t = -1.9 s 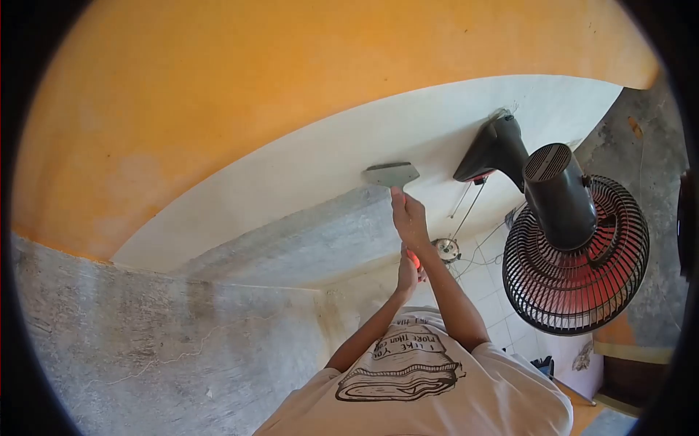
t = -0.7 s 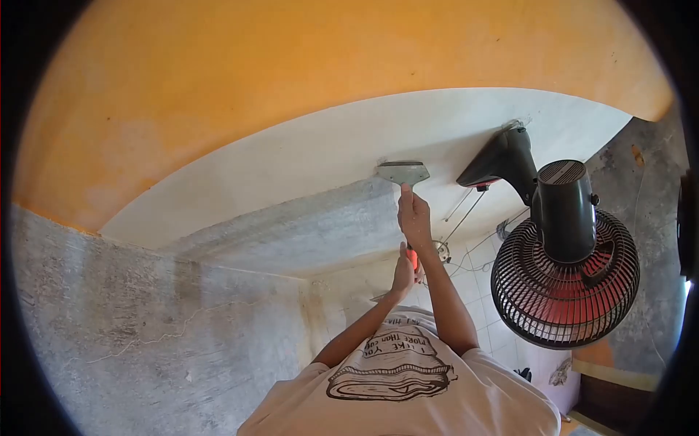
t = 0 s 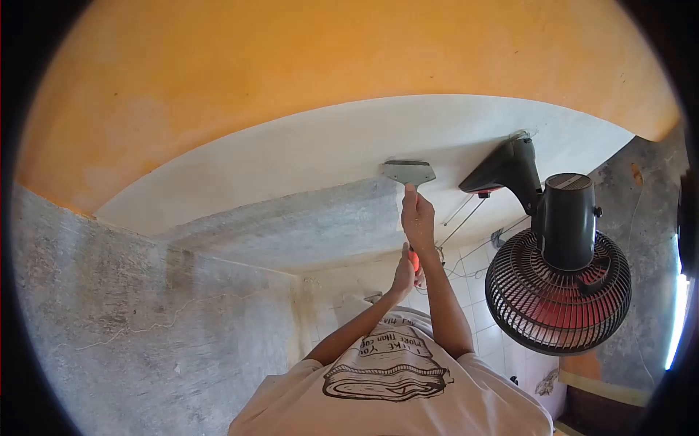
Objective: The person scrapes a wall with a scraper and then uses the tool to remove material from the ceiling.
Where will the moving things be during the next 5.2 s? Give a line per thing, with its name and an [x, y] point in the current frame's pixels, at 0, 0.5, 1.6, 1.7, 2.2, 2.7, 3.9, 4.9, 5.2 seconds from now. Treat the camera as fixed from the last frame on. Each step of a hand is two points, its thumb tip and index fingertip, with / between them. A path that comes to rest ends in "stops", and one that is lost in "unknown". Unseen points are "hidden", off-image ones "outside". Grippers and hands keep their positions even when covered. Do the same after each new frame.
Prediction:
wide grey scraper with orange and black handle: [410, 178] [409, 175] [410, 179] [411, 193] [353, 235] [358, 200] [395, 202] [406, 185] [406, 184]
left hand: [405, 241]/[420, 264] [405, 241]/[423, 261] [399, 242]/[414, 263] [394, 250]/[409, 269] [357, 241]/[361, 236] [355, 204]/[366, 204] [391, 207]/[402, 223] [400, 184]/[416, 209] [400, 184]/[416, 210]
right hand: [409, 186]/[410, 214] [407, 184]/[409, 210] [410, 186]/[408, 213] [409, 201]/[405, 225] [366, 247]/[362, 260] [379, 256]/[382, 271] [397, 263]/[389, 283] [417, 251]/[416, 265] [417, 252]/[416, 267]

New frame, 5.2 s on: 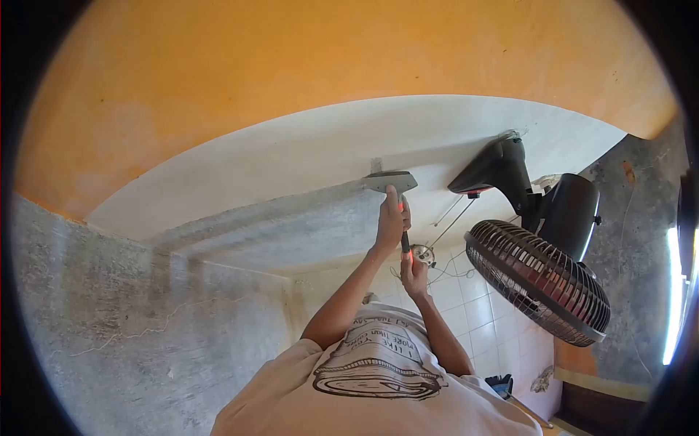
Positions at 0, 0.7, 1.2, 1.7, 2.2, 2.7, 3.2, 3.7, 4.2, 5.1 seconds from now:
left hand: [388, 186]/[404, 211] [390, 183]/[405, 210] [392, 176]/[407, 203] [391, 182]/[406, 209] [392, 186]/[404, 213] [392, 178]/[405, 207] [390, 175]/[406, 204] [391, 172]/[406, 202] [392, 172]/[404, 203] [393, 190]/[405, 207]

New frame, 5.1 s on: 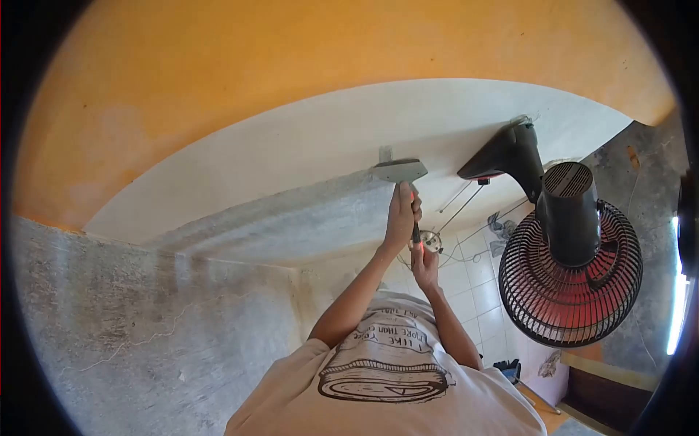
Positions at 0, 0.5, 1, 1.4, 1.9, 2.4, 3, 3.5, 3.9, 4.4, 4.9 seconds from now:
wide grey scraper with orange and black handle: [402, 177] [407, 163] [407, 164] [410, 162] [411, 162] [399, 179] [404, 172] stops
left hand: [403, 179]/[416, 196] [409, 169]/[419, 188] [406, 169]/[420, 189] [411, 168]/[423, 189] [411, 167]/[424, 191] [398, 183]/[413, 203] [403, 177]/[415, 199] stops

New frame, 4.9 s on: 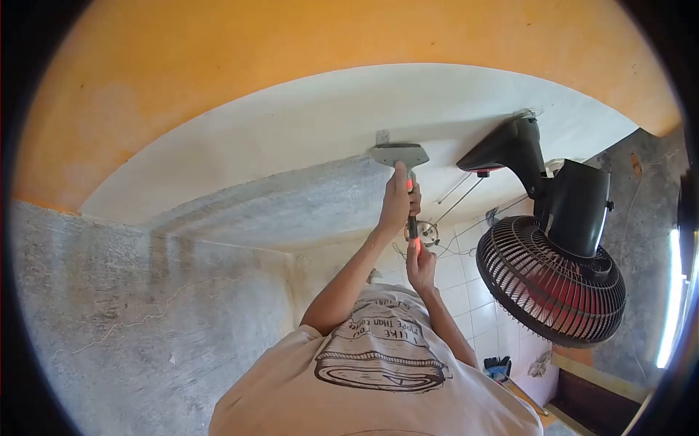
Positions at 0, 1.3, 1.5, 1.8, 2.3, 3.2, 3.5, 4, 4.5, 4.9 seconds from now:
wide grey scraper with orange and black handle: [402, 159] [376, 173] [376, 173] [377, 174] [377, 166] [378, 168] [378, 167] [376, 158] stops
left hand: [397, 160]/[411, 188] [382, 177]/[389, 195] [381, 175]/[390, 194] [381, 175]/[389, 194] [383, 170]/[388, 191] [381, 168]/[390, 189] [381, 167]/[391, 188] [381, 160]/[389, 182] stops
right hand: [412, 241]/[411, 253] [396, 234]/[397, 255] [397, 232]/[398, 252] [397, 233]/[398, 254] [397, 232]/[399, 252] [403, 228]/[409, 249] stops

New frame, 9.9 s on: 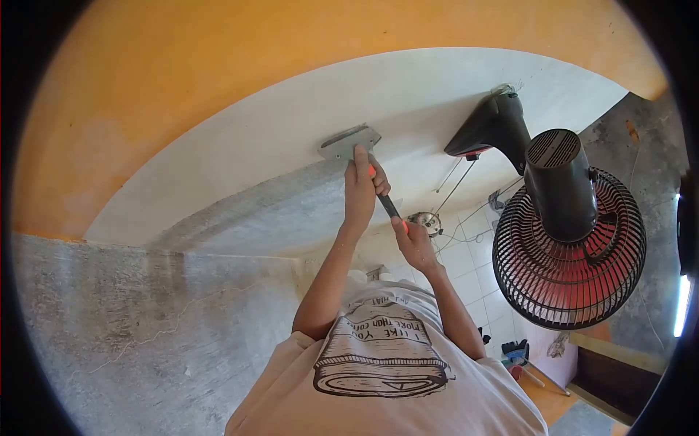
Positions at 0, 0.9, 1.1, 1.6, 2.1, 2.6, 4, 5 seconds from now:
wide grey scraper with orange and black handle: [355, 146] [318, 199] [326, 186] [394, 175] [380, 165] [382, 156] stops
left hand: [358, 148]/[374, 171] [314, 203]/[337, 215] [323, 190]/[340, 204] [391, 188]/[400, 197] [377, 173]/[392, 191] [381, 163]/[395, 184] stops
right hand: [395, 218]/[406, 243] [342, 184]/[332, 155] [366, 228]/[352, 230] [395, 244]/[387, 264] [393, 238]/[389, 256] [399, 233]/[400, 249] [399, 230]/[398, 244] [396, 234]/[397, 244]

